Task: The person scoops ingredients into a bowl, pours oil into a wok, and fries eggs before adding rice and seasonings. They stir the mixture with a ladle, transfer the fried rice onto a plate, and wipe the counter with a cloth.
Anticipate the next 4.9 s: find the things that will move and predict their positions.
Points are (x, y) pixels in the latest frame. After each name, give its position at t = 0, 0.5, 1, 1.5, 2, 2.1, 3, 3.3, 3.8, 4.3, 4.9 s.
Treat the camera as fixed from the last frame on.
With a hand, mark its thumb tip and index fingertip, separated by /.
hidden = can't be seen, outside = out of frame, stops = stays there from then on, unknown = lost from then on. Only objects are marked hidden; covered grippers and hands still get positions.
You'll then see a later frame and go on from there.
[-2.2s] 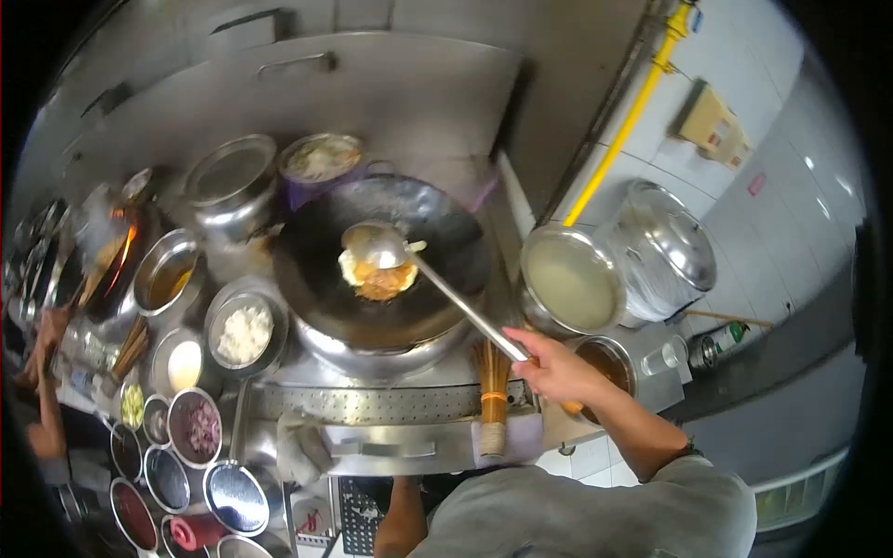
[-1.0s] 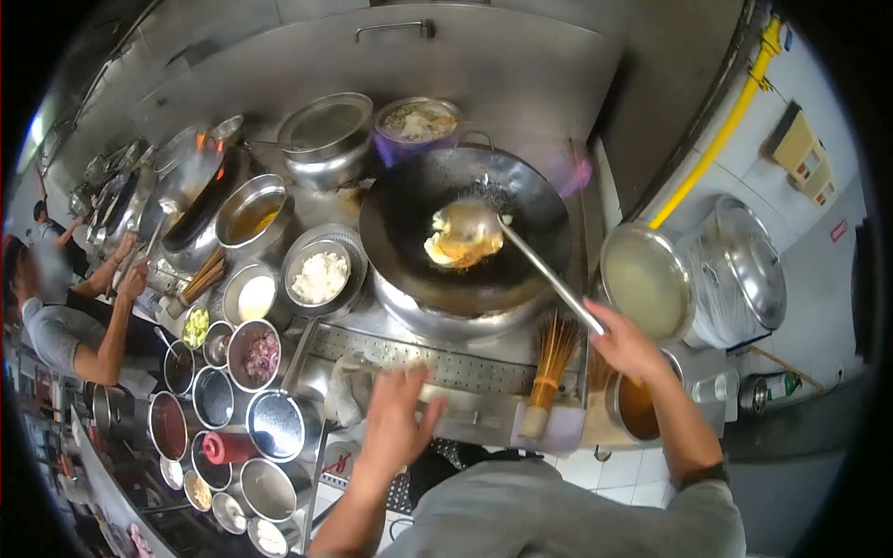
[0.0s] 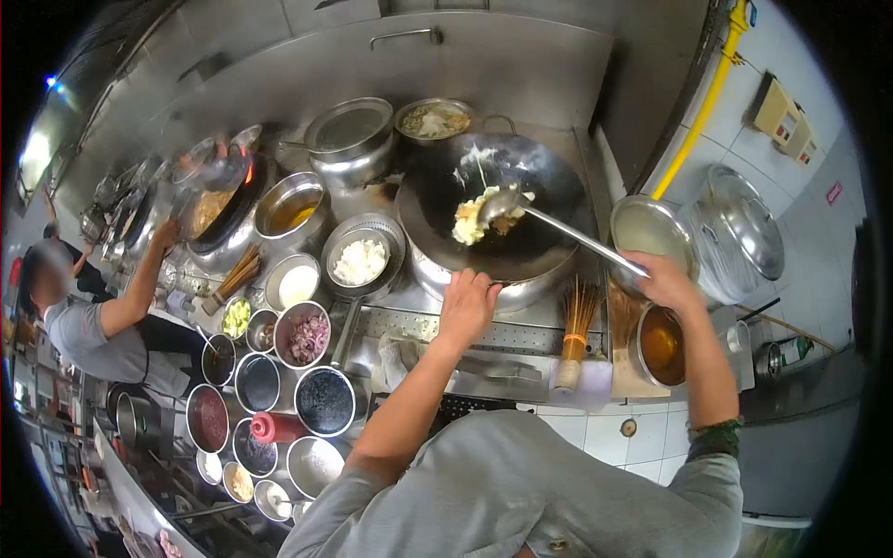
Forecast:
long metal ladle with wooden handle: (565, 229) (549, 233) (510, 203) (534, 208) (549, 232) (552, 223) (571, 226) (570, 231) (596, 221) (528, 198) (554, 229)
left hand: (497, 294)/(489, 292) (495, 279)/(486, 271) (463, 317)/(453, 292) (464, 313)/(459, 296) (475, 290)/(470, 270) (487, 283)/(482, 262) (494, 328)/(487, 325) (494, 290)/(489, 285) (491, 280)/(485, 271) (455, 319)/(447, 300) (476, 296)/(468, 278)
right hand: (643, 280)/(626, 255) (565, 297)/(573, 271) (546, 257)/(545, 235) (565, 260)/(562, 233) (611, 299)/(598, 266) (611, 284)/(594, 250) (651, 285)/(635, 255) (651, 281)/(629, 253) (670, 267)/(650, 242) (566, 248)/(562, 220) (620, 283)/(606, 253)

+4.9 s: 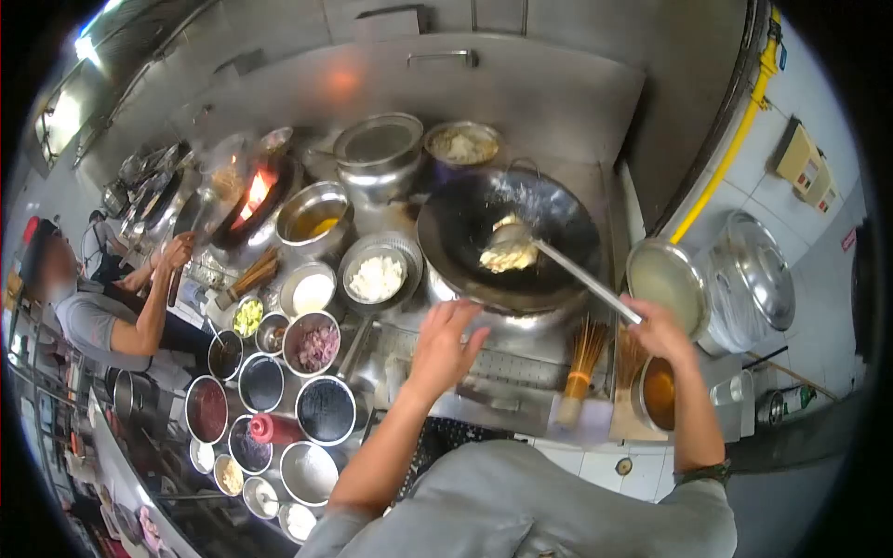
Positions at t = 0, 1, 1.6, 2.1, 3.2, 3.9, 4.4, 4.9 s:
long metal ladle with wooden handle: (571, 268) (588, 267) (587, 264) (586, 263) (550, 259) (551, 254) (560, 251) (596, 267)
large black wok: (509, 240) (512, 242) (510, 260) (511, 252) (508, 238) stops
medium steel rice bowl: (377, 273) (377, 273) (377, 273) (377, 273) (376, 274) (382, 268) (396, 256) (469, 205)
left hand: (487, 329)/(481, 311) (508, 344)/(504, 339) (496, 365)/(493, 359) (493, 355)/(491, 350) (366, 299)/(362, 307) (363, 291)/(366, 296) (370, 288)/(366, 295) (442, 220)/(438, 229)
right hand: (629, 327)/(619, 296) (657, 321)/(642, 293) (664, 331)/(652, 301) (659, 333)/(648, 302) (598, 340)/(594, 303) (594, 324)/(589, 291) (602, 324)/(596, 292) (637, 344)/(632, 311)

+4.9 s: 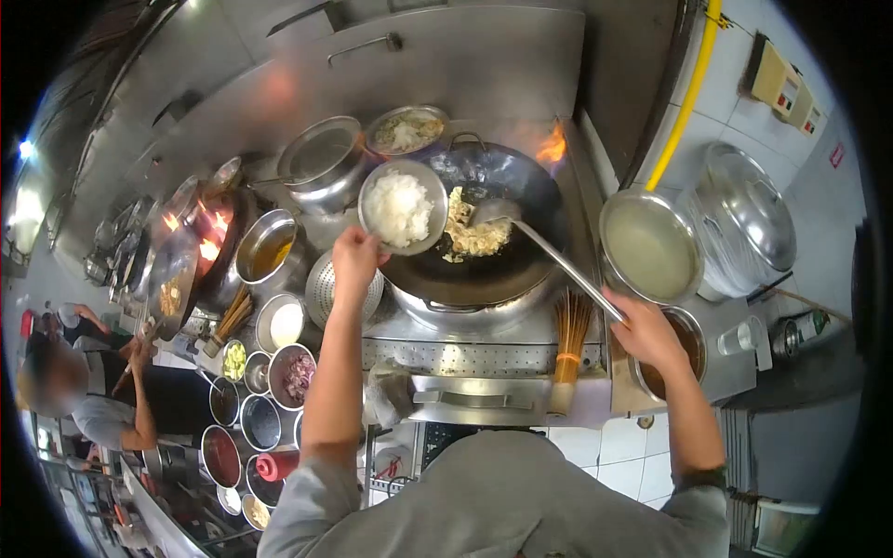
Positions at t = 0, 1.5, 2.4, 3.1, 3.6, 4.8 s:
long metal ladle with wooden handle: (550, 252) (515, 282) (515, 282) (515, 282) (472, 157) (481, 177)
large black wok: (474, 226) (474, 226) (474, 226) (474, 226) (474, 226) (447, 256)
medium steel rice bowl: (403, 206) (226, 535) outside hidden hidden hidden
small steel vegetable bowl: hidden outside outside outside (313, 334) (312, 304)
left hand: (375, 233)/(373, 244) outside outside outside (313, 358)/(316, 360) (464, 381)/(453, 379)
right hand: (617, 326)/(605, 290) (585, 268)/(584, 237) (470, 512)/(471, 499) (536, 376)/(561, 351) (464, 53)/(475, 84) (486, 34)/(496, 56)

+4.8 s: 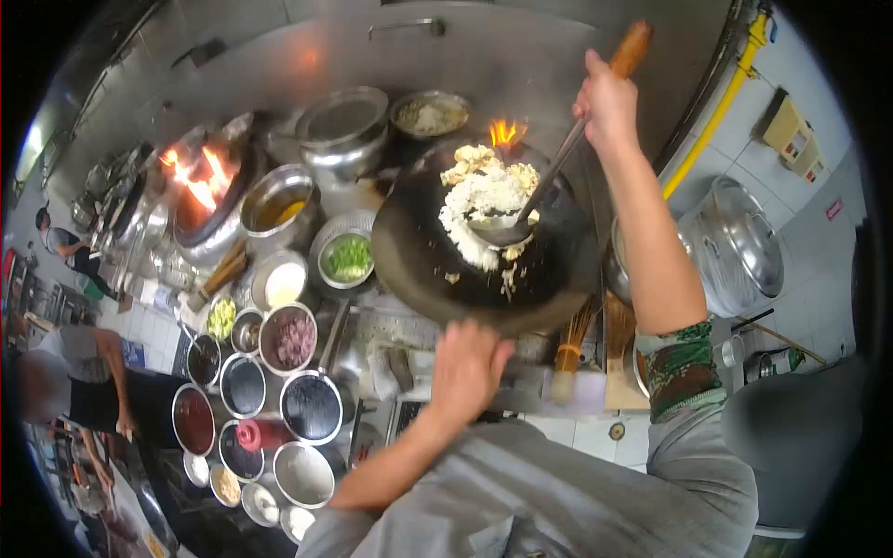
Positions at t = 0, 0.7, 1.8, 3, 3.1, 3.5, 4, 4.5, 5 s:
long metal ladle with wooden handle: (555, 167) (543, 154) (542, 160) (524, 128) (519, 130) (558, 129) (563, 126) (637, 122) (518, 185)
large black wok: (484, 237) (487, 210) (492, 224) (486, 211) stops
small steel vegetable bowl: (346, 259) (346, 259) (346, 259) (353, 250) (351, 253) (351, 254) (387, 195) (465, 163) (212, 352)
left hand: (508, 348)/(497, 346) (501, 289)/(490, 288) (492, 339)/(482, 336) (337, 278)/(326, 278) (334, 277)/(323, 280) (333, 276)/(331, 280) (354, 233)/(354, 239) (442, 194)/(440, 192) (247, 381)/(249, 381)
right hand: (584, 53)/(588, 74) (553, 77)/(560, 102) (546, 66)/(555, 90) (532, 59)/(540, 82) (522, 61)/(532, 84) (573, 61)/(578, 83) (561, 55)/(570, 76) (660, 52)/(664, 92) (533, 108)/(527, 110)

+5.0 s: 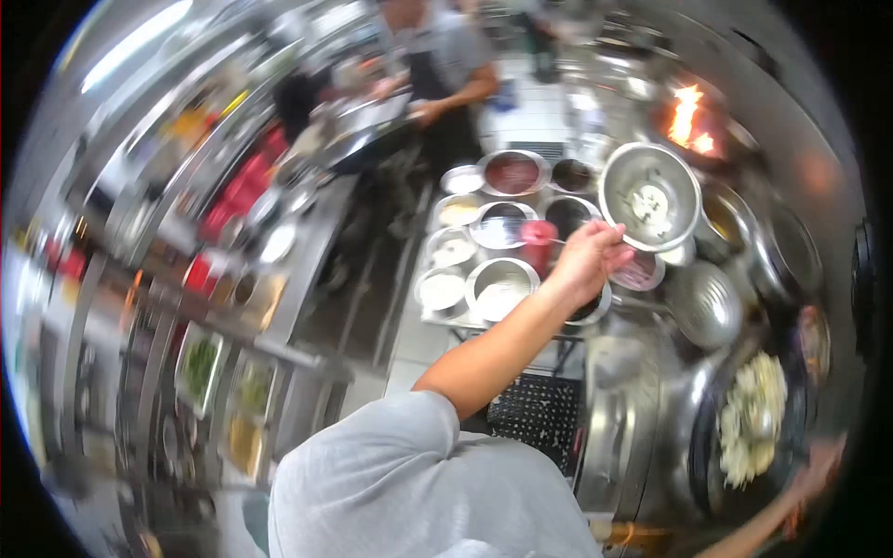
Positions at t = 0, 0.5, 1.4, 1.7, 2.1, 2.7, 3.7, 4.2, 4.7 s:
long metal ladle with wooden handle: (781, 449) (790, 457) (810, 474) (800, 493) (800, 498) (806, 474) hidden hidden hidden
small steel vegetable bowl: (649, 197) hidden hidden hidden hidden hidden (325, 209) stops
white cloth: hidden (137, 228) (137, 228) (137, 228) (137, 228) (137, 228) (137, 228) (141, 221) (217, 247)

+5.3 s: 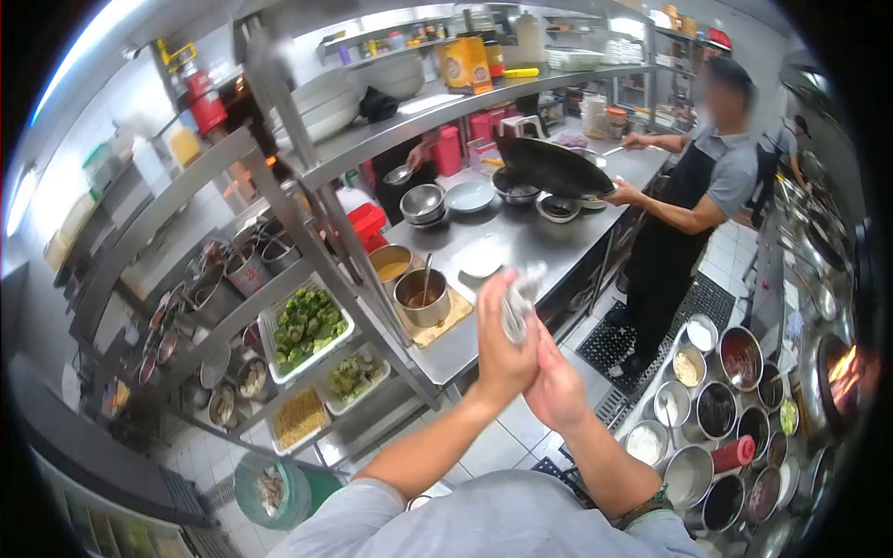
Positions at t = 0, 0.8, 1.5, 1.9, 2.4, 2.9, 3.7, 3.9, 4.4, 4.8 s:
left hand: (530, 318)/(510, 275) (451, 168)/(440, 124) unknown
right hand: (544, 340)/(518, 312) outside unknown

